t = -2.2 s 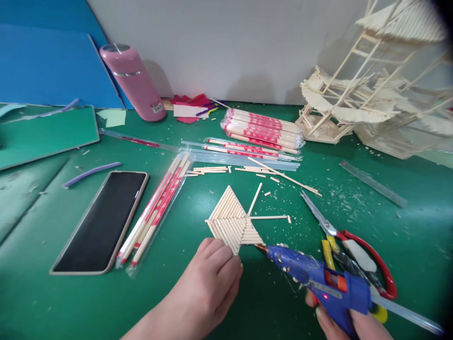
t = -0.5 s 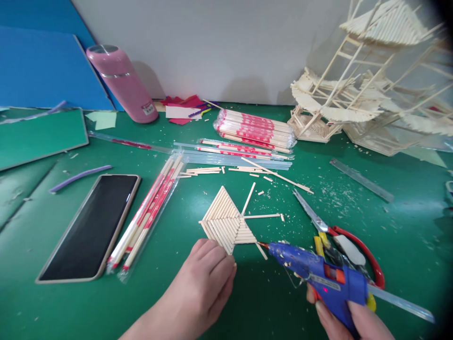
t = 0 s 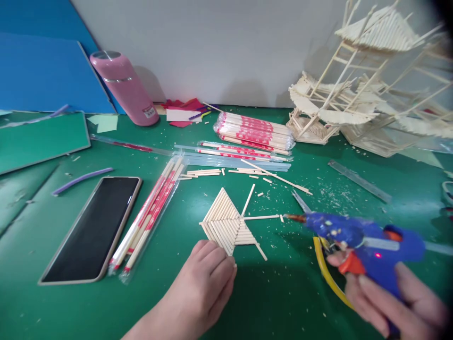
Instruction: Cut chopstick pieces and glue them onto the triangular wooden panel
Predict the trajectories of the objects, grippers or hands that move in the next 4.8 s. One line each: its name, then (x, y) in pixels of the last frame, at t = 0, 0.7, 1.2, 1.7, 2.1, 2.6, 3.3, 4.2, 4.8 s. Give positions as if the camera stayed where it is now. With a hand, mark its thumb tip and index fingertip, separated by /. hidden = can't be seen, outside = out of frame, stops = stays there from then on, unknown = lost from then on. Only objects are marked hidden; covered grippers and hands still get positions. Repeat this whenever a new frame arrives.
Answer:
short cut chopstick piece: hidden (240, 271) (242, 258) (243, 249) (242, 248) (243, 246) stops
left hand: (231, 271)/(240, 275) (225, 285)/(237, 244) (231, 287)/(240, 240) (225, 255)/(232, 255) (224, 255)/(233, 255) (226, 256)/(233, 256) (228, 263)/(241, 252) (230, 261)/(242, 249) (230, 262)/(238, 253)

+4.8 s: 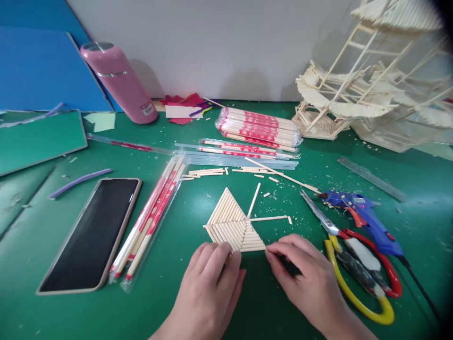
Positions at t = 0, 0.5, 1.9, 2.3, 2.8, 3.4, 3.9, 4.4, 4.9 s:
left hand: (237, 269)/(245, 259) (237, 270)/(246, 259) (237, 270)/(247, 258) (240, 269)/(247, 259) (238, 268)/(248, 255) (239, 269)/(247, 255) (236, 271)/(249, 252) (244, 272)/(250, 273) (244, 228)/(248, 225)
right hand: (273, 255)/(268, 251) (274, 256)/(267, 253) (274, 254)/(267, 252) (274, 254)/(267, 251) (274, 254)/(267, 251) (272, 255)/(268, 251) (289, 257)/(283, 248) (397, 241)/(395, 233) (373, 231)/(375, 221)

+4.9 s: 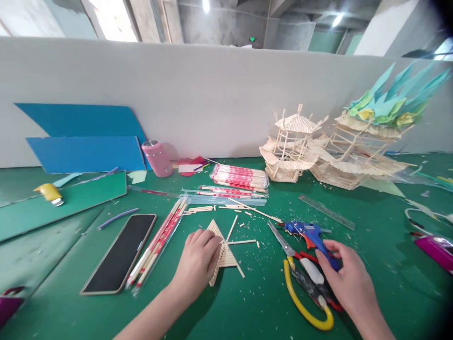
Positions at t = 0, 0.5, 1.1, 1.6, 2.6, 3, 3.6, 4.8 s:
long wooden chopstick: (255, 210) (258, 212) (244, 233) (261, 265) (265, 272) (265, 273) (265, 272) (262, 265)
left hand: (218, 244)/(223, 245) (252, 203)/(247, 199) (231, 252)/(233, 267) (248, 300)/(245, 317) (214, 260)/(221, 260) (215, 261)/(221, 263) (215, 262)/(221, 263) (221, 267)/(222, 266)
right hand: (318, 252)/(323, 245) (319, 258)/(325, 249) (300, 256)/(297, 241) (268, 242)/(261, 249) (246, 272)/(239, 272) (248, 272)/(240, 271) (246, 271)/(239, 269) (244, 266)/(239, 270)

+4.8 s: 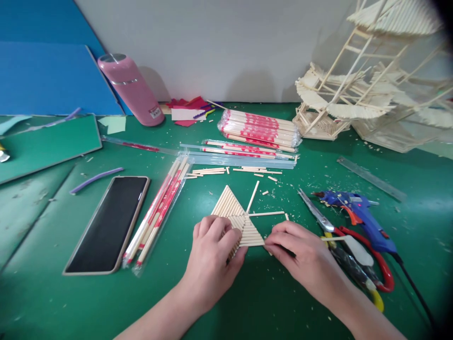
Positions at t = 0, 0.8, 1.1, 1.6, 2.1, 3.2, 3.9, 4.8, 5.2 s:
long wooden chopstick: (292, 241) (292, 241) (291, 241) (292, 241) (292, 241) (327, 270) (290, 193) (280, 181) (322, 218)
scissors with red and yellow handles: (342, 243) (342, 243) (342, 243) (342, 243) (342, 243) (342, 243) (342, 243) (305, 247) (284, 249)
left hand: (242, 244)/(242, 242) (242, 243)/(242, 240) (241, 243)/(242, 240) (241, 242)/(242, 239) (241, 243)/(241, 240) (271, 270)/(276, 270) (261, 230)/(260, 229) (252, 224)/(260, 234) (274, 255)/(285, 265)
right hand: (273, 243)/(264, 247) (274, 244)/(265, 243) (274, 244)/(264, 244) (273, 243)/(264, 243) (273, 243)/(265, 244) (296, 268)/(284, 268) (402, 244)/(397, 233) unknown

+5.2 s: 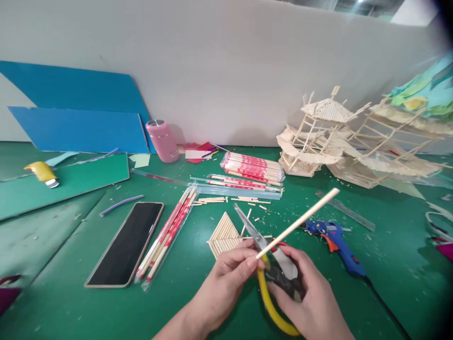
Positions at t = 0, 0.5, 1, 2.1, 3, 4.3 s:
long wooden chopstick: (287, 232) (279, 227) (285, 228) (273, 226) (270, 217) (264, 223)
scissors with red and yellow handles: (271, 265) (256, 260) (258, 266) (256, 265) (265, 247) (254, 275)
left hand: (257, 259)/(264, 266) (255, 253)/(261, 262) (255, 256)/(263, 266) (253, 253)/(259, 262) (247, 247)/(255, 251) (249, 250)/(257, 254)
right hand: (273, 281)/(278, 253) (270, 268)/(270, 257) (276, 272)/(268, 272) (273, 268)/(267, 271) (271, 266)/(271, 239) (271, 281)/(269, 277)

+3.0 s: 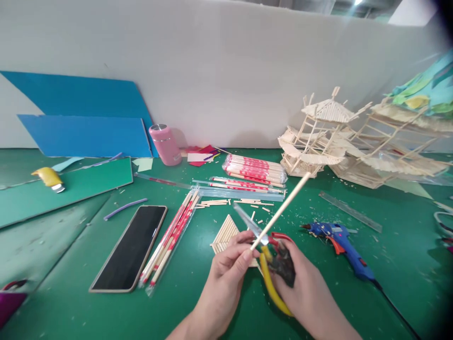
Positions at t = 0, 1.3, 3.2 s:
long wooden chopstick: (275, 219) (269, 226) (279, 223)
scissors with red and yellow handles: (270, 250) (259, 279) hidden
right hand: (277, 270)/(276, 242) (277, 285)/(274, 282) unknown

